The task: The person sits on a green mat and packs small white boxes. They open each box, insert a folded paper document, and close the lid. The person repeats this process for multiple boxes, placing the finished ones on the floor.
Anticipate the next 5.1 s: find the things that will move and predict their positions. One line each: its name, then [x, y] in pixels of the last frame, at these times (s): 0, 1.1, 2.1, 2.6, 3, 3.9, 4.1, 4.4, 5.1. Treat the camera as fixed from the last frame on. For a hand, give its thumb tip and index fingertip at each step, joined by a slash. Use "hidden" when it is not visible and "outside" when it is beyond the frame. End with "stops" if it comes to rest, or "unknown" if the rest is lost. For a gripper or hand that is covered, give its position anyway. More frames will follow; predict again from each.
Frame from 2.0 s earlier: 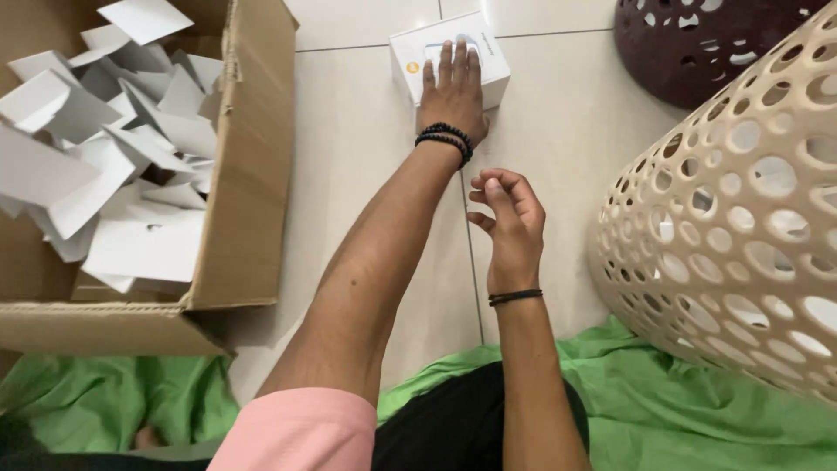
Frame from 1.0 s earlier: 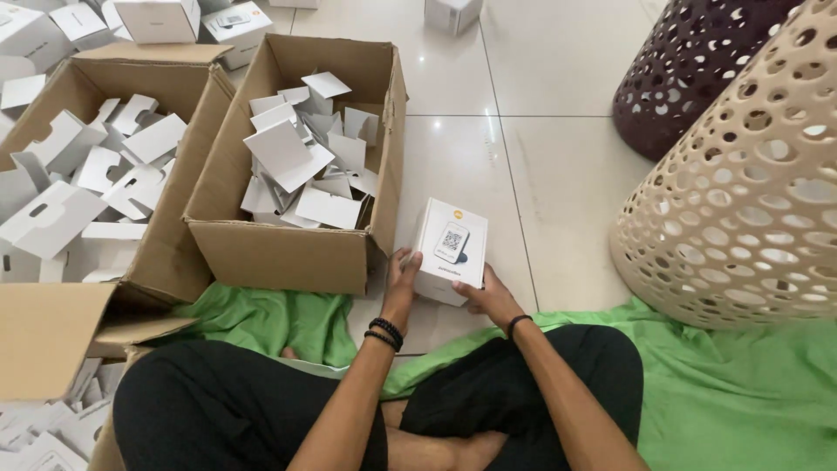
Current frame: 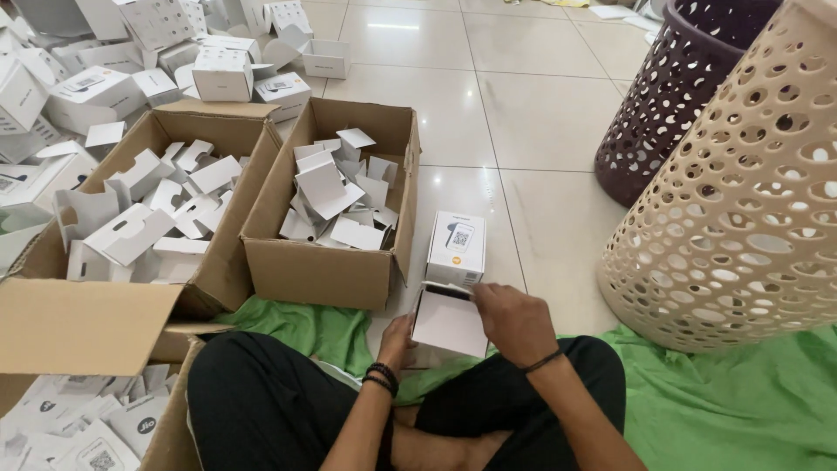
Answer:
folded white cardboard insert: hidden [446, 325] [431, 336] [511, 290] [503, 293] [461, 299] [382, 287] [319, 268] [375, 205]
slotted white cardboard insert: hidden hidden hidden [438, 335] [436, 334] [382, 291] [263, 253] [123, 211] [156, 238]
left hand: [408, 312]/[413, 319] [435, 379]/[431, 379] [420, 384]/[425, 384] [428, 366]/[428, 366] [438, 363]/[437, 355] [349, 297]/[354, 288] [259, 277]/[247, 266] [153, 228]/[118, 201] [377, 257]/[366, 234]
right hand: [478, 301]/[476, 296] [465, 261]/[462, 255] [437, 365]/[428, 316] [511, 288]/[494, 272] [523, 283]/[493, 274] [475, 294]/[452, 275] [392, 281]/[376, 254] [321, 254]/[308, 237] [402, 186]/[400, 183]

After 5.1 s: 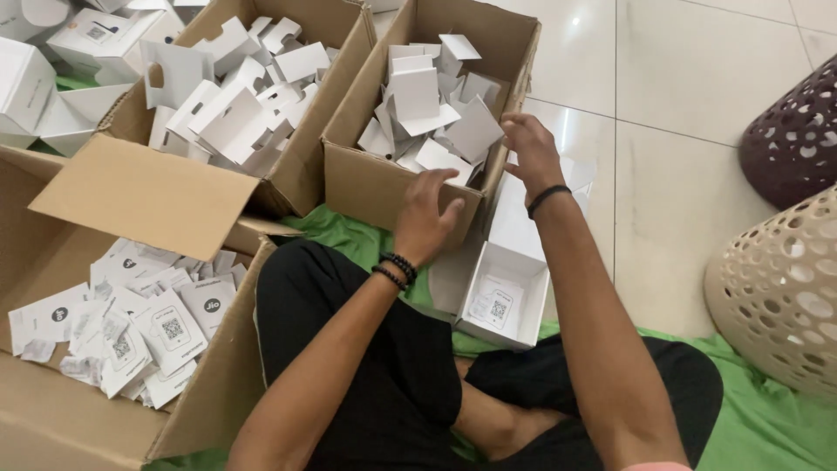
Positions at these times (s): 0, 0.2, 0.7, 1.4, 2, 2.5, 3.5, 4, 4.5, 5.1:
small white product box: [507, 272] [507, 272] [516, 276] [504, 284] [504, 284] [504, 284] [504, 284] [496, 270] [505, 286] [510, 248]
white printed leaflets: [497, 305] [497, 305] [503, 309] [513, 282] [520, 264] [524, 260] [101, 324] stops
small white sachet: [479, 307] [479, 307] hidden hidden [461, 251] [460, 246] hidden hidden hidden hidden
left hand: [459, 201]/[454, 174] [484, 257]/[490, 244] [499, 284]/[498, 280] [490, 266]/[486, 247] [477, 249]/[466, 224] [449, 230]/[458, 217] [428, 246]/[421, 213] [481, 204]/[490, 214] [471, 223]/[477, 244] [499, 196]/[502, 186]
right hand: [507, 126]/[503, 121] [517, 210]/[511, 202] [530, 270]/[532, 257] [526, 269]/[514, 262] [595, 255]/[593, 247] [520, 257]/[517, 242] [532, 231]/[534, 223] [556, 231]/[553, 232] [553, 282]/[561, 271] [622, 267]/[595, 263]

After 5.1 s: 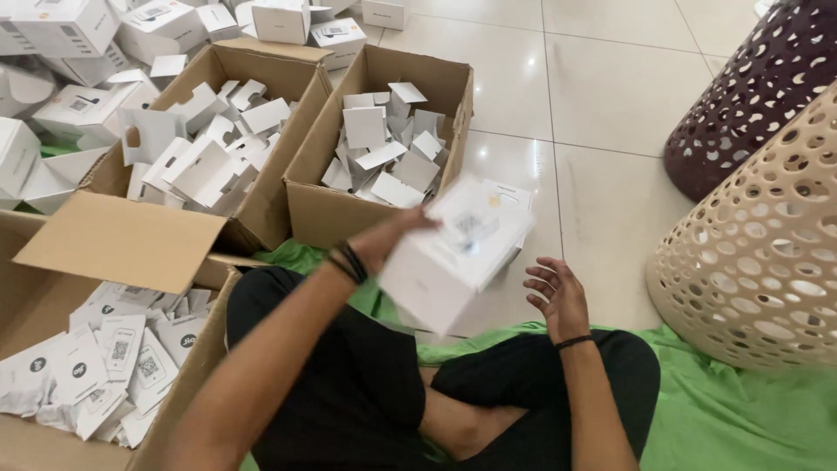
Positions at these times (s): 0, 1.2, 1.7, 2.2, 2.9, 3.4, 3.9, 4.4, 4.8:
small white product box: hidden [503, 233] [481, 247] [481, 242] [486, 256] [500, 247] [505, 266] [494, 264] [490, 258]
left hand: [433, 208]/[441, 201] [471, 238]/[469, 220] [454, 242]/[449, 231] [451, 241]/[446, 229] [430, 235]/[435, 238] [491, 272]/[493, 249] [484, 232]/[478, 236] [486, 195]/[485, 187] [478, 250]/[480, 217]
right hand: [561, 262]/[540, 261] [518, 242]/[548, 232] [516, 251]/[513, 248] [522, 257]/[516, 262] [527, 266]/[516, 254] [513, 270]/[511, 259] [498, 309]/[490, 282] [482, 330]/[481, 279] [491, 318]/[479, 276]

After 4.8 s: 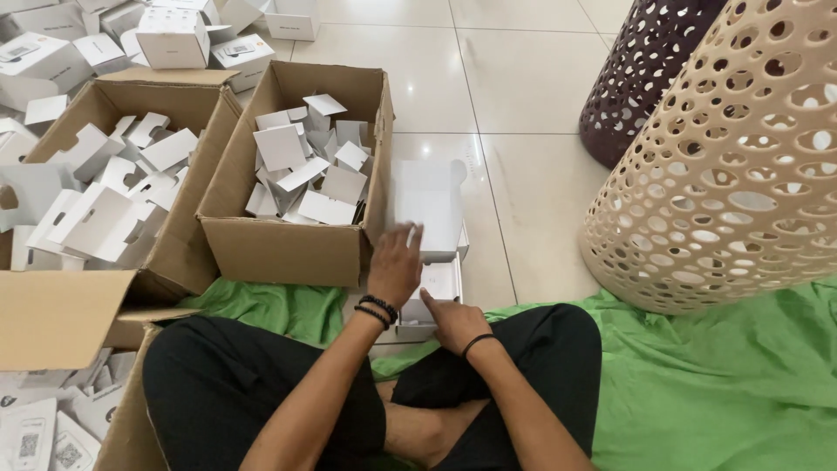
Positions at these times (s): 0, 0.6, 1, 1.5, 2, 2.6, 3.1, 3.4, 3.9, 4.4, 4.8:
folded white cardboard insert: [437, 284] [430, 286] [424, 269] [255, 167] [254, 195] stops
slotted white cardboard insert: hidden hidden [415, 299] [415, 299] [431, 290] [325, 218] [77, 235] stops
left hand: [418, 260]/[414, 226] [410, 287]/[420, 265] [399, 259]/[405, 249] [258, 194]/[241, 183] [420, 302]/[422, 297] [309, 247]/[311, 236] [249, 209]/[252, 193] [418, 289]/[420, 284] [422, 282]/[425, 273] [415, 288]/[421, 285] [414, 282]/[418, 277]
right hand: [442, 329]/[424, 287] [444, 331]/[436, 330] [433, 340]/[430, 324] [421, 327]/[418, 313] [458, 291]/[452, 286] [393, 270]/[404, 231] [400, 274]/[393, 262] [456, 271]/[452, 265] [447, 273]/[447, 262] stops

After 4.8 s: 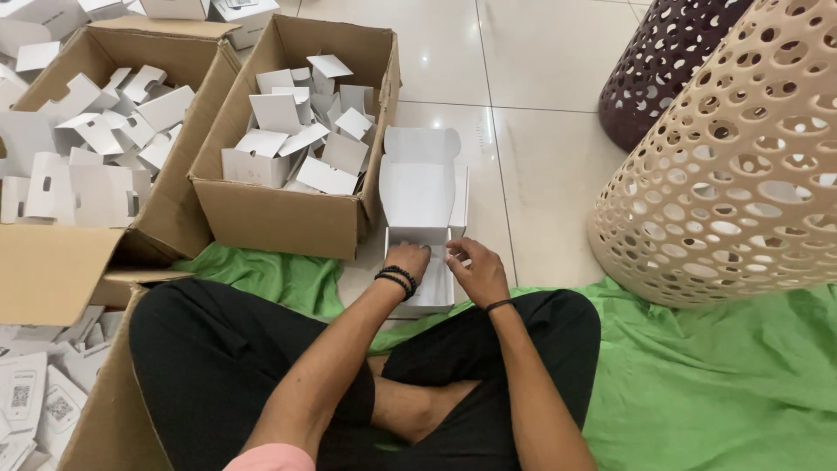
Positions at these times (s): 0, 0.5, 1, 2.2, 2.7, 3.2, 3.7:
white printed leaflets: [430, 281] [421, 270] [425, 253] [217, 233] [11, 405] stops
left hand: [418, 261]/[422, 255] [419, 267]/[416, 240] [406, 249]/[411, 249] [56, 295]/[66, 283] [108, 284]/[77, 254] [407, 209]/[395, 193] [417, 224]/[409, 196]
right hand: [447, 257]/[449, 246] [444, 254]/[451, 234] [442, 250]/[441, 247] [192, 236]/[193, 223] [244, 230]/[237, 211] [463, 203]/[460, 194] [493, 199]/[472, 202]

